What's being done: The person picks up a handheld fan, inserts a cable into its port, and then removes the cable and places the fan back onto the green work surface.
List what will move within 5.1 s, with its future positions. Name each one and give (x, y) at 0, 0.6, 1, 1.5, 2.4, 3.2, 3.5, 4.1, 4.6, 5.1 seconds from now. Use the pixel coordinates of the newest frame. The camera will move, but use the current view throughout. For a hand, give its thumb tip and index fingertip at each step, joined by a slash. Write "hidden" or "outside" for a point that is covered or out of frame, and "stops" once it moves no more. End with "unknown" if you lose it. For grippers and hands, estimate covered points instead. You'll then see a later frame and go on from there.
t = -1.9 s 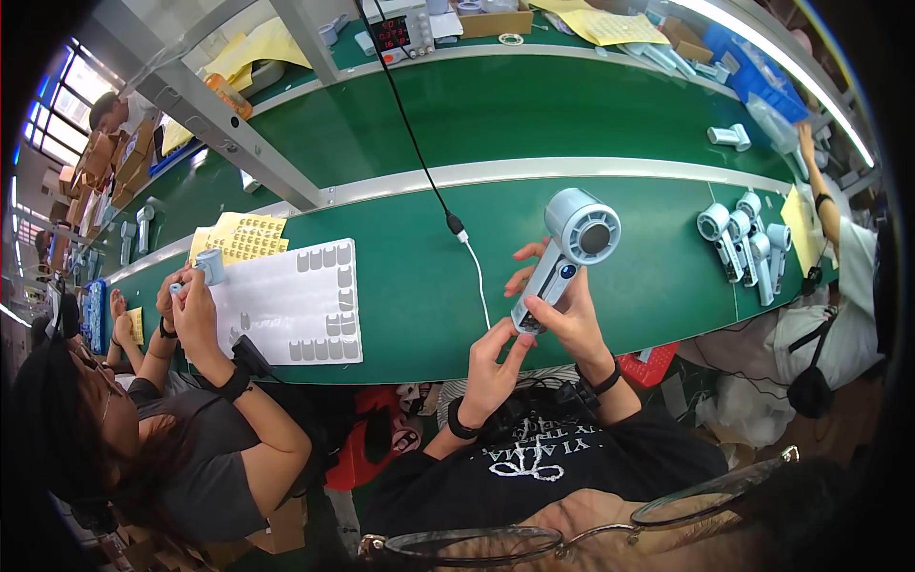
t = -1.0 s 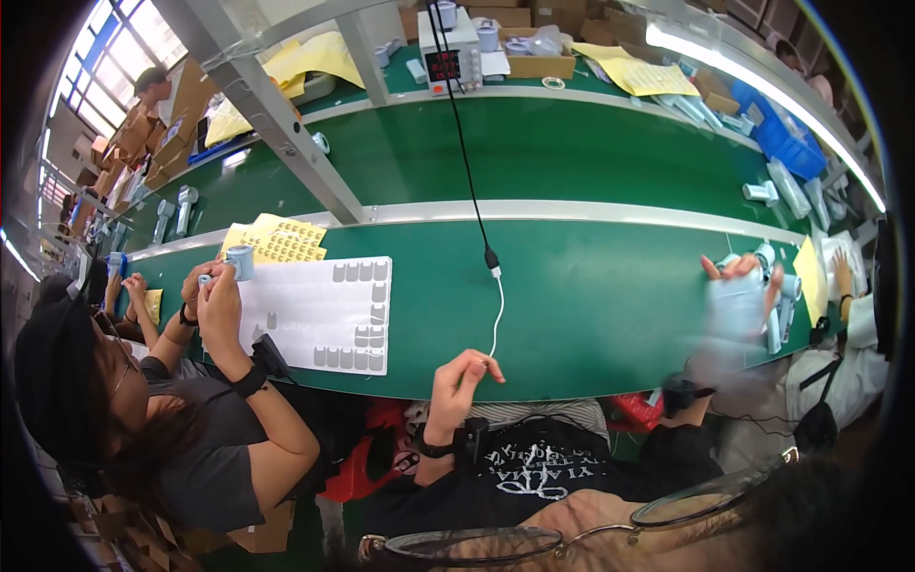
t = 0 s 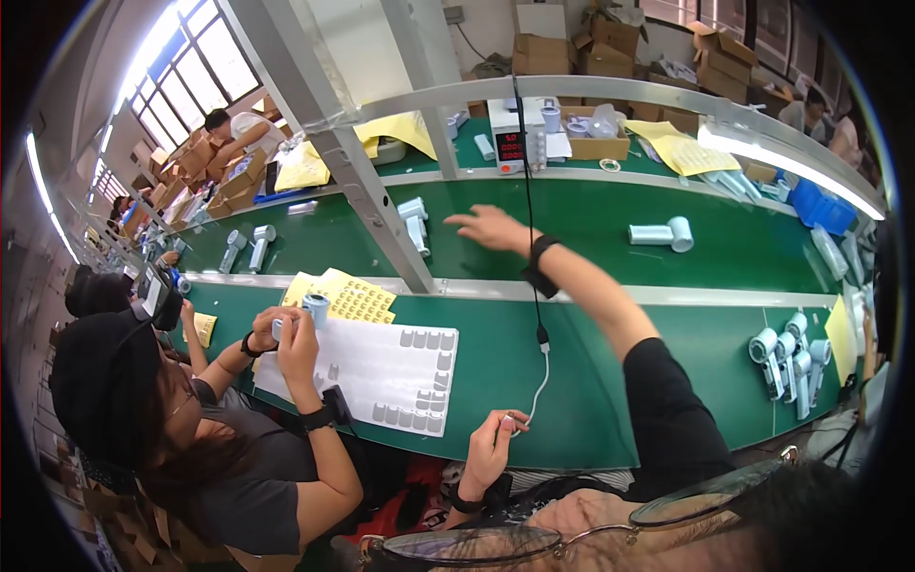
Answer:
light blue handheld fan: (415, 225) (487, 218) (639, 305) (666, 369) (662, 374) (644, 402) (640, 417) (713, 319) (640, 241) (659, 219)
white charging cable with black lead: (546, 375) (532, 372) (536, 380) (596, 382) (561, 393) (562, 376) (562, 372) (554, 372) (549, 375) (535, 380)
left hand: (508, 417)/(520, 420) (502, 417)/(510, 426) (570, 430)/(571, 440) (624, 438)/(624, 448) (611, 441)/(613, 450) (577, 449)/(572, 451) (565, 433)/(574, 438) (534, 415)/(530, 425) (522, 426)/(523, 431) (488, 422)/(500, 428)
right hand: (464, 235)/(452, 220) (495, 230)/(494, 224) (645, 330)/(619, 290) (651, 390)/(638, 350) (636, 392)/(629, 358) (639, 434)/(675, 354) (630, 444)/(673, 395) (727, 314)/(750, 267) (638, 216)/(663, 192) (428, 259)/(420, 241)

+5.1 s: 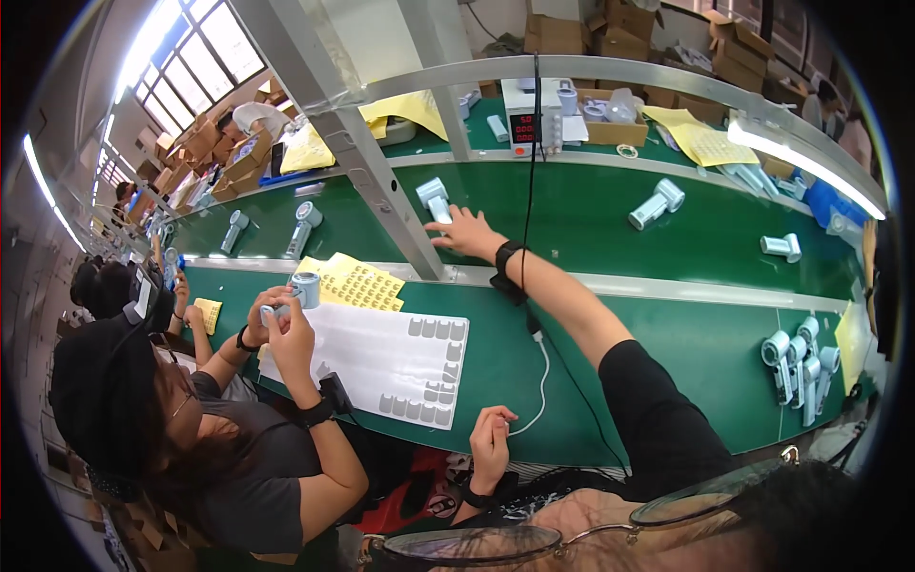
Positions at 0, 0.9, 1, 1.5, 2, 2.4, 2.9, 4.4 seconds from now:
light blue handheld fan: (436, 203) (706, 361) (718, 382) (712, 400) (700, 398) (691, 394) (682, 403) (651, 221)
white charging cable with black lead: (546, 372) (555, 375) (573, 380) (600, 392) (596, 392) (585, 391) (583, 386) (576, 376)
left hand: (498, 414)/(510, 420) (596, 423)/(595, 431) (612, 428)/(610, 435) (642, 444)/(641, 455) (631, 443)/(627, 457) (625, 439)/(621, 454) (616, 445)/(620, 449) (551, 422)/(554, 424)
right hand: (439, 243)/(430, 224) (662, 353)/(656, 321) (669, 371)/(662, 336) (674, 398)/(661, 355) (657, 406)/(655, 349) (646, 412)/(652, 349) (627, 427)/(647, 349) (655, 230)/(642, 199)

